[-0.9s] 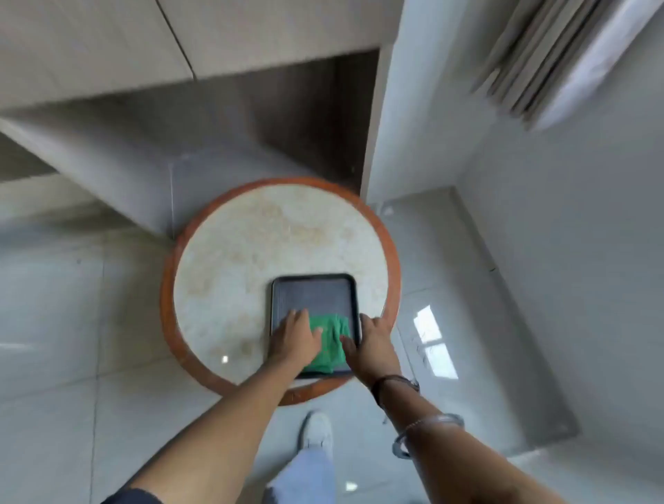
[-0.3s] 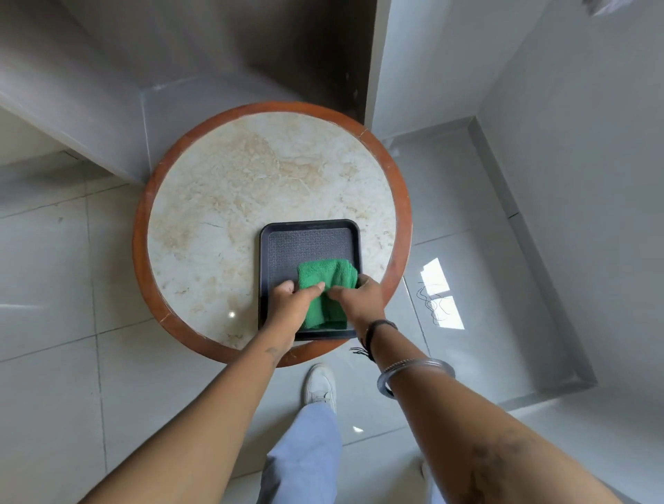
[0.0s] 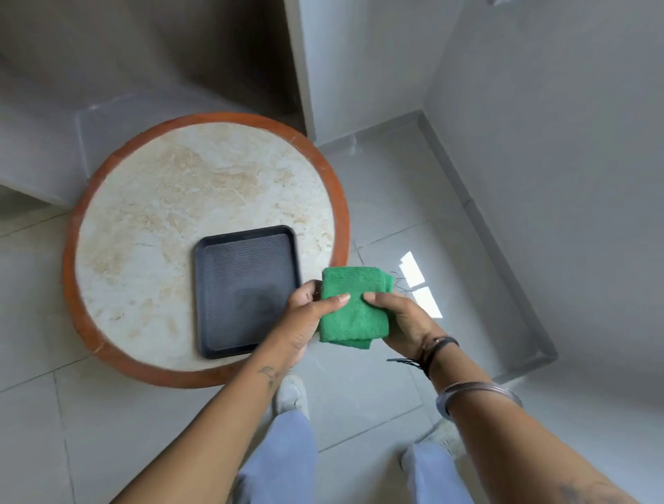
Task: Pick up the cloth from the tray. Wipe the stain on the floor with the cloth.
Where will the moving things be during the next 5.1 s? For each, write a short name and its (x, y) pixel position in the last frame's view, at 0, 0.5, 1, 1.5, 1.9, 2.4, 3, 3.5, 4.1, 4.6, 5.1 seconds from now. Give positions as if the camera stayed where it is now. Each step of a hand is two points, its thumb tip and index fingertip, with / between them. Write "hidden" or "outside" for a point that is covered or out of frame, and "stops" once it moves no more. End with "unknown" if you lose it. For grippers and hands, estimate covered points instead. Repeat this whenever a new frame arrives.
folded green cloth: (354, 306) (444, 307) (413, 314) (402, 318) (394, 314) (395, 302) (415, 263) (410, 260) (392, 259) (422, 302) (416, 305)
left hand: (357, 302)/(351, 291) (390, 319)/(370, 302) (370, 326)/(356, 279) (371, 326)/(352, 279) (372, 326)/(352, 279) (373, 325)/(353, 277) (372, 325)/(353, 277) (371, 325)/(354, 277) (371, 326)/(354, 277) (368, 327)/(355, 277) (378, 349)/(377, 344)
right hand: (367, 301)/(353, 289) (447, 312)/(447, 311) (397, 334)/(407, 312) (399, 340)/(400, 319) (384, 342)/(388, 321) (394, 324)/(396, 309) (400, 276)/(410, 265) (394, 274)/(404, 262) (376, 277)/(386, 261) (410, 313)/(417, 299) (423, 307)/(422, 305)

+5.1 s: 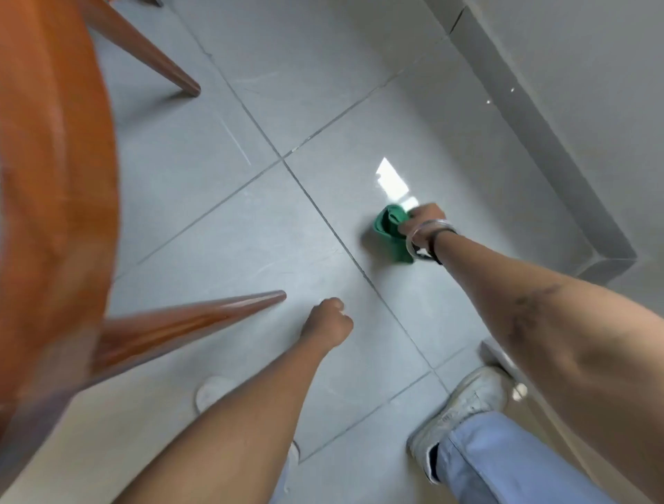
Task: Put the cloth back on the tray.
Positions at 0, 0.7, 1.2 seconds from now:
folded green cloth: (394, 230) hidden outside

